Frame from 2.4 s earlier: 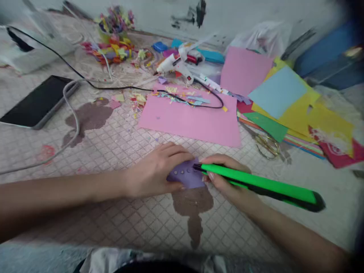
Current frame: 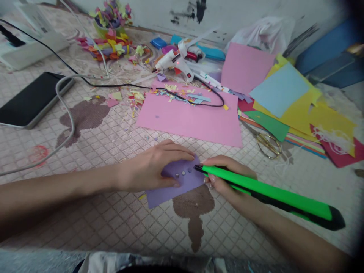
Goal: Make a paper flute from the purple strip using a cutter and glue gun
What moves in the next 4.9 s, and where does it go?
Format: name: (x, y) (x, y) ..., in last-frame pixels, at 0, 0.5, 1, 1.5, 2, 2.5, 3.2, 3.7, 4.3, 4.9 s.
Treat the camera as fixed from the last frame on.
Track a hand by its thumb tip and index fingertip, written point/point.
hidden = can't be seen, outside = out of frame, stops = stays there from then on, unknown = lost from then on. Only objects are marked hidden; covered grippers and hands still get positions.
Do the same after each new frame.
green and black utility knife: (268, 195) (262, 193) (261, 195) (260, 194) (259, 195) (261, 183) (269, 188) (265, 176) (269, 166) (270, 187)
left hand: (180, 183)/(199, 162) (181, 184)/(199, 164) (181, 184)/(199, 164) (182, 183)/(199, 165) (182, 185)/(199, 165) (181, 184)/(198, 163) (183, 187)/(198, 162) (184, 185)/(192, 175) (179, 190)/(195, 172) (181, 191)/(195, 156)
right hand: (211, 176)/(204, 166) (207, 177)/(200, 167) (206, 177)/(199, 168) (206, 178)/(198, 168) (205, 177)/(198, 168) (208, 172)/(202, 163) (214, 172)/(208, 163) (215, 167)/(209, 160) (223, 159)/(218, 152) (214, 172)/(207, 166)

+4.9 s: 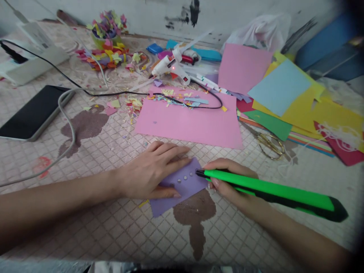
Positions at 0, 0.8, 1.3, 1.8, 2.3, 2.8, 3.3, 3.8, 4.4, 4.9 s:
green and black utility knife: (271, 193) (270, 195) (267, 175) (272, 170) (273, 172) (273, 177) (263, 194) stops
left hand: (181, 197)/(194, 161) (181, 197)/(192, 162) (179, 196)/(194, 177) (178, 195)/(193, 181) (180, 195)/(194, 170) (178, 196)/(193, 173) (179, 195)/(195, 171) (179, 195)/(195, 172) (180, 195)/(196, 171) (179, 197)/(197, 167)
right hand: (213, 177)/(206, 171) (211, 176)/(203, 172) (215, 169)/(209, 160) (225, 162)/(221, 155) (223, 164)/(218, 157) (219, 170)/(213, 162) (208, 180)/(200, 172) (208, 178)/(200, 169) (207, 179)/(199, 172) (209, 177)/(201, 172)

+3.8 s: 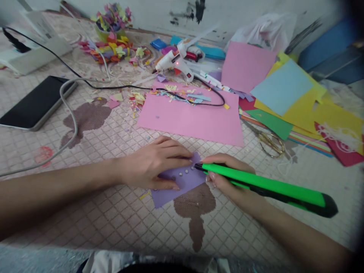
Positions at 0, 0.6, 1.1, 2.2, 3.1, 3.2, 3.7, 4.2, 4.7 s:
green and black utility knife: (266, 187) (263, 189) (263, 188) (265, 189) (268, 187) (273, 189) (267, 190) (274, 190) (272, 193)

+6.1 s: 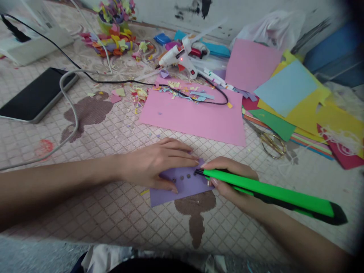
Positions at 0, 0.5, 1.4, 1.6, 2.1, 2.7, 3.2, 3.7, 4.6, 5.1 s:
green and black utility knife: (270, 195) (270, 195) (274, 194) (272, 195) (275, 195) (278, 194) (282, 187) (279, 197) (265, 195) (269, 197)
right hand: (212, 176)/(203, 171) (213, 178)/(204, 171) (215, 175)/(206, 169) (214, 176)/(206, 170) (214, 178)/(205, 171) (216, 175)/(208, 169) (220, 173)/(213, 165) (218, 179)/(210, 173) (210, 179)/(202, 173) (211, 180)/(203, 171)

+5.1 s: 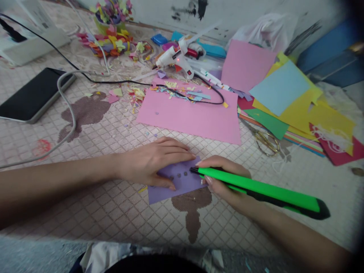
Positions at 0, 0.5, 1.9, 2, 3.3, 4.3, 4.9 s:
green and black utility knife: (259, 191) (273, 189) (270, 189) (270, 189) (271, 188) (270, 191) (271, 183)
left hand: (176, 190)/(198, 160) (176, 189)/(198, 165) (177, 189)/(199, 171) (177, 189)/(198, 171) unknown
right hand: (207, 177)/(198, 168) (215, 173)/(208, 166) (215, 172)/(207, 165) (215, 173)/(207, 166) (216, 171)/(209, 167) (214, 174)/(207, 167) (217, 171)/(210, 165)

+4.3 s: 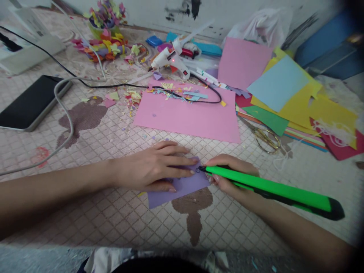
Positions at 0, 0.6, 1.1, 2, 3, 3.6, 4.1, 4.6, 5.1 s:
green and black utility knife: (271, 190) (272, 182) (271, 187) (275, 186) (269, 191) (271, 189) (270, 191) (273, 184) (272, 189)

